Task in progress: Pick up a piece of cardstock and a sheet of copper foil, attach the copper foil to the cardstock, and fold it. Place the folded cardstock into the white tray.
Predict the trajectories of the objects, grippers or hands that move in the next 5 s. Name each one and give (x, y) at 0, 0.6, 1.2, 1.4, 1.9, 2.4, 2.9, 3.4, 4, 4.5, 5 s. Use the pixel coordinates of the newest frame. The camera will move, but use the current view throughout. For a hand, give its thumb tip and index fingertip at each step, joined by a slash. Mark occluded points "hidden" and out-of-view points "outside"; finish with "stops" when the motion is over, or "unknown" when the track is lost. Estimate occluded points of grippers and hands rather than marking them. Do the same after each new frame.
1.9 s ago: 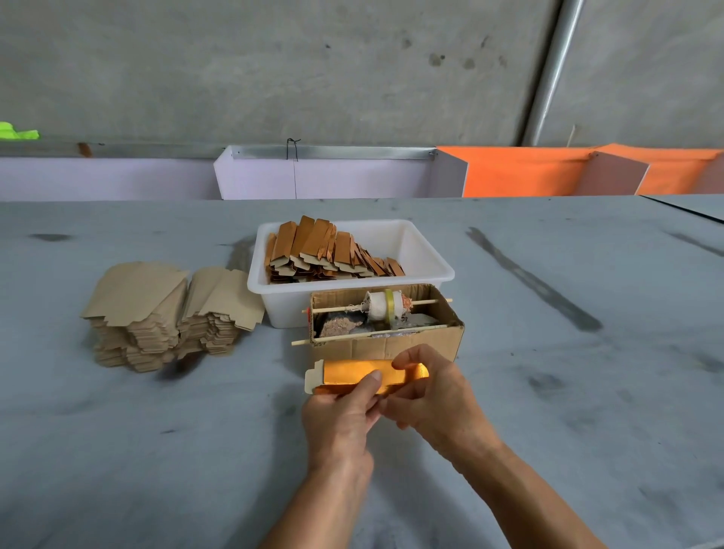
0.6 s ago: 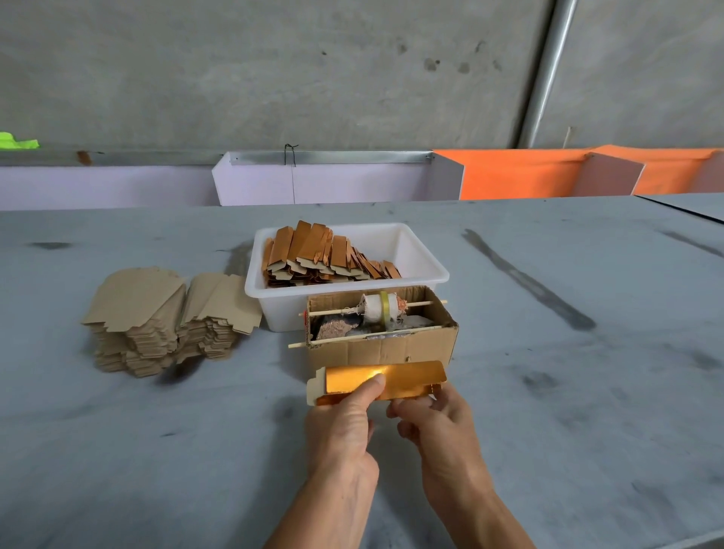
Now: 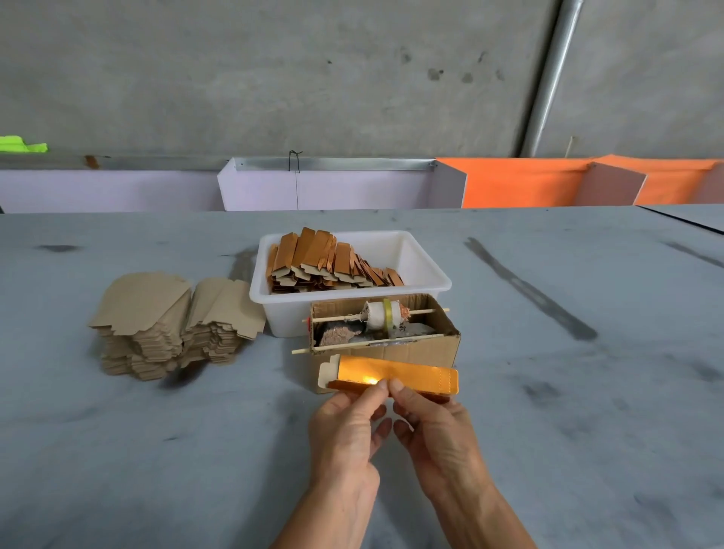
copper foil cardstock carton: (390, 376) (372, 312) (347, 250) (342, 253) (334, 248) (337, 258) stops
copper foil cardstock carton: (226, 306) (226, 306) (226, 306) (226, 306) (226, 306) (226, 306) (224, 298) (210, 304) (331, 356) (367, 450) (372, 451)
left hand: (388, 383)/(381, 388) (361, 323)/(358, 320) (339, 260)/(336, 245) (328, 260)/(329, 244) (297, 263)/(314, 241) (179, 323)/(185, 289) (183, 330)/(188, 300) (169, 328)/(166, 306) (285, 327)/(279, 319) (334, 497)/(326, 501) (341, 470)/(333, 475)
right hand: (388, 387)/(398, 384) (370, 301)/(379, 303) (352, 252)/(347, 251) (343, 255)/(339, 255) (328, 246)/(322, 251) (212, 329)/(211, 314) (208, 324)/(214, 329) (244, 341)/(226, 328) (352, 334)/(354, 327) (410, 477)/(405, 483) (404, 467)/(404, 465)

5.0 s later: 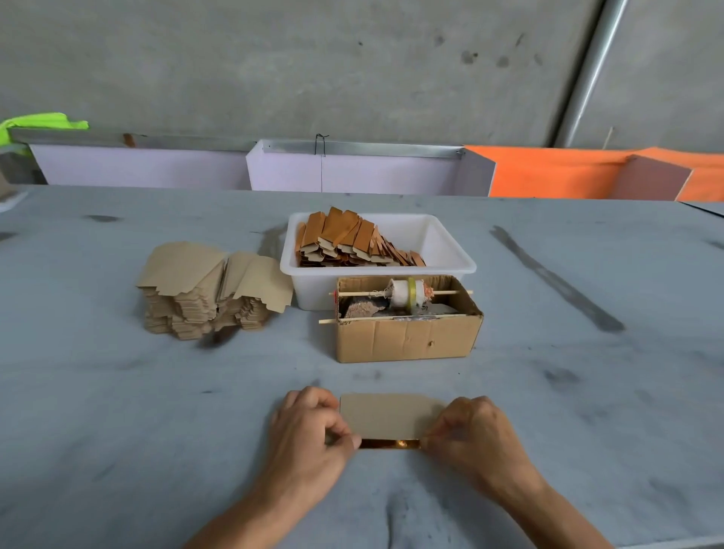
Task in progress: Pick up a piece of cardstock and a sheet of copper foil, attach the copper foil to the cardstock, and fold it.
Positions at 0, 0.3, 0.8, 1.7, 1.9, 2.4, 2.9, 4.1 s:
left hand: (361, 432)/(354, 436) (358, 431)/(340, 441) (365, 451)/(367, 468) (367, 393)/(356, 372) (367, 396)/(357, 385) (361, 403)/(361, 398) (355, 403)/(365, 412) (369, 442)/(354, 422)
right hand: (422, 435)/(422, 433) (427, 437)/(435, 439) (439, 449)/(429, 468) (445, 450)/(433, 452) (443, 411)/(422, 407) (402, 380)/(386, 381) (412, 412)/(411, 412) (411, 464)/(403, 434)

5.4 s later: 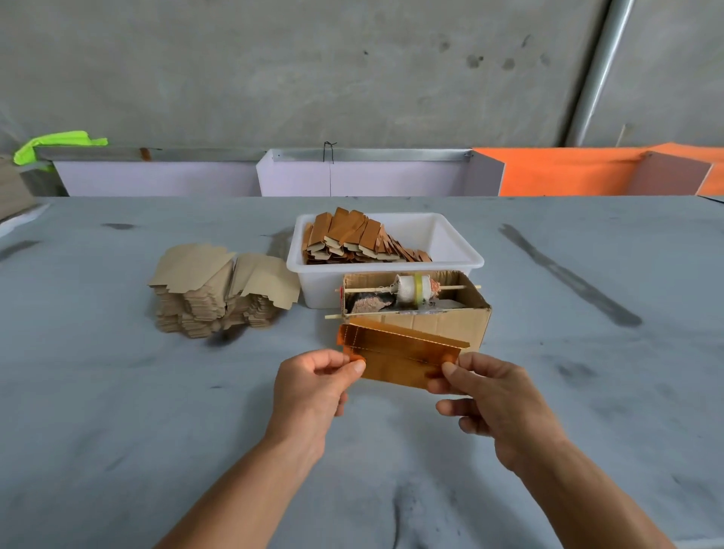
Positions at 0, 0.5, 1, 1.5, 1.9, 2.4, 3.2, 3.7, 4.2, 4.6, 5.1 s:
copper foil cardstock carton: (403, 354) (403, 359) (400, 349) (387, 350) (391, 347) (383, 365) (405, 367) (413, 394) (394, 385) (401, 389) (409, 390)
left hand: (363, 363)/(355, 360) (365, 368)/(356, 366) (370, 357)/(370, 358) (365, 354)/(360, 362) (368, 352)/(360, 350) (392, 374)/(370, 368) (358, 364)/(375, 376) (399, 400)/(417, 416) (400, 403)/(398, 394) (400, 409)/(400, 395) (395, 423)/(394, 393)
right hand: (442, 365)/(437, 373) (448, 357)/(441, 365) (439, 364)/(430, 362) (427, 370)/(431, 375) (434, 358)/(450, 350) (404, 376)/(436, 358) (440, 376)/(444, 377) (444, 380)/(428, 376) (412, 401)/(397, 390) (401, 399)/(400, 401) (420, 395)/(424, 388)

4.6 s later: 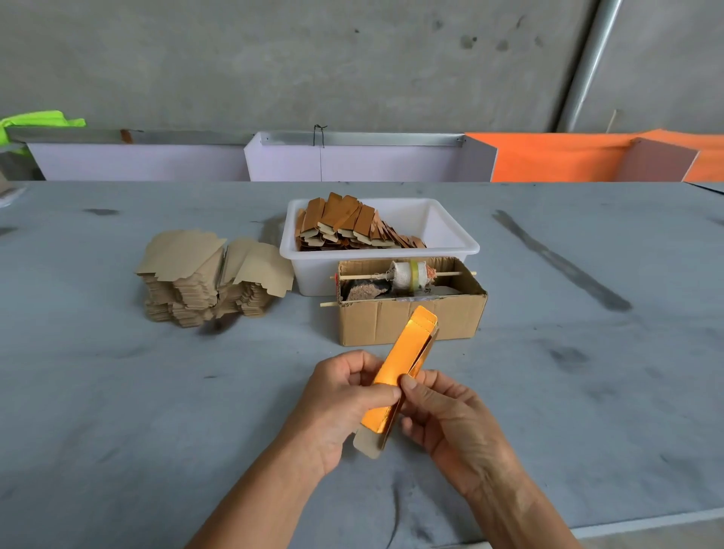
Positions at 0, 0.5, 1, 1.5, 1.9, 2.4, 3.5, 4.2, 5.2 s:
copper foil cardstock carton: (399, 375) (407, 376) (398, 357) (391, 339) (385, 318) (389, 329) (393, 327) (392, 321) (394, 317)
left hand: (398, 394)/(399, 381) (393, 409)/(392, 379) (398, 371)/(388, 365) (387, 346)/(380, 346) (381, 323)/(372, 322) (385, 333)/(379, 332) (387, 329)/(381, 328) (389, 326)/(382, 322) (391, 319)/(381, 324)
right hand: (399, 385)/(398, 387) (419, 381)/(422, 374) (408, 371)/(417, 374) (415, 352)/(413, 355) (468, 272)/(462, 280) (420, 289)/(432, 281) (409, 291)/(426, 278) (428, 286)/(426, 275) (424, 305)/(428, 302)

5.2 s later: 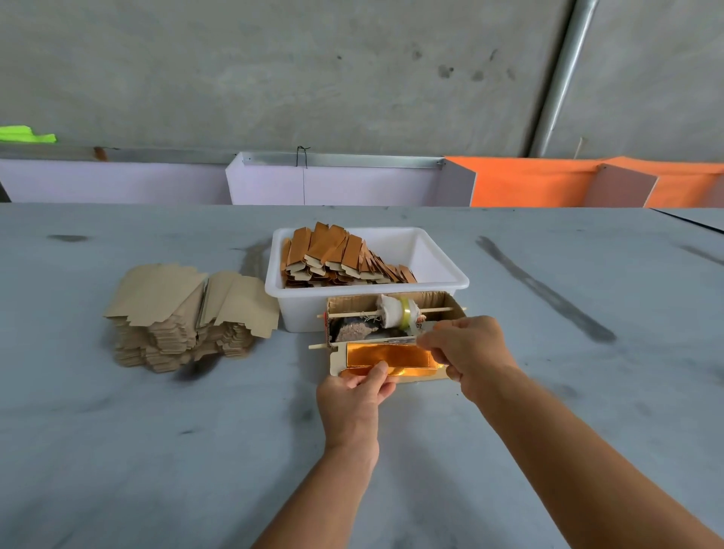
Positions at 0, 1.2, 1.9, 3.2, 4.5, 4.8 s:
copper foil cardstock carton: (387, 360) (385, 361) (385, 380) (385, 391) (411, 392) (408, 391)
left hand: (384, 362)/(373, 368) (386, 365)/(381, 366) (385, 384)/(384, 379) (394, 393)/(388, 391) (409, 388)/(385, 387) (407, 391)/(389, 389)
right hand: (418, 348)/(422, 344) (415, 358)/(420, 360) (397, 395)/(397, 386) (386, 409)/(380, 398) (404, 408)/(420, 396) (404, 398)/(413, 399)

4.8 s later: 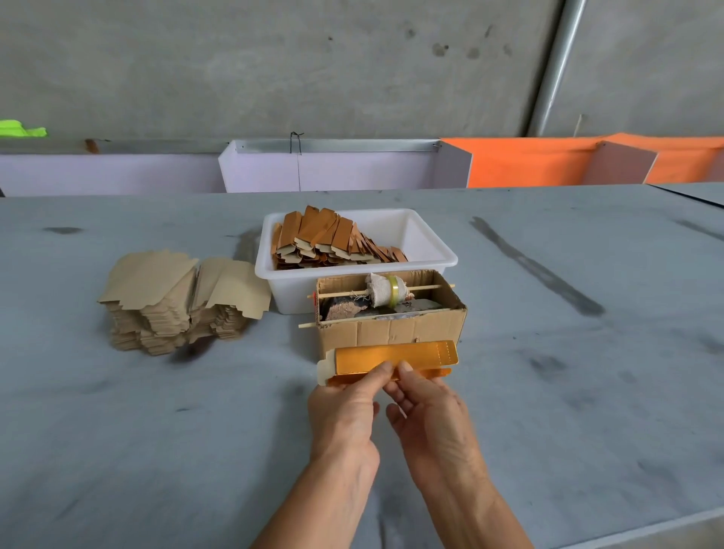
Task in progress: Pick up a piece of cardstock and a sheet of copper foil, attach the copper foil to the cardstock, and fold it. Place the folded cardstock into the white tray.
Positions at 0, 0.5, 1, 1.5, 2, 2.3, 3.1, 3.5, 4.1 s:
copper foil cardstock carton: (390, 361) (393, 358) (391, 367) (382, 325) (365, 252) (345, 219) (330, 226) stops
left hand: (392, 364)/(375, 362) (388, 357)/(384, 366) (386, 370)/(379, 370) (356, 340)/(350, 341) (351, 267)/(347, 262) (329, 242)/(330, 228) (306, 244)/(316, 225) (247, 266)/(254, 233) (184, 305)/(194, 267)
right hand: (389, 370)/(397, 370) (390, 361)/(400, 364) (382, 373)/(396, 371) (380, 335)/(386, 340) (367, 266)/(366, 264) (350, 237)/(348, 229) (339, 242)/(331, 240) (260, 250)/(253, 251) (223, 323)/(223, 322)

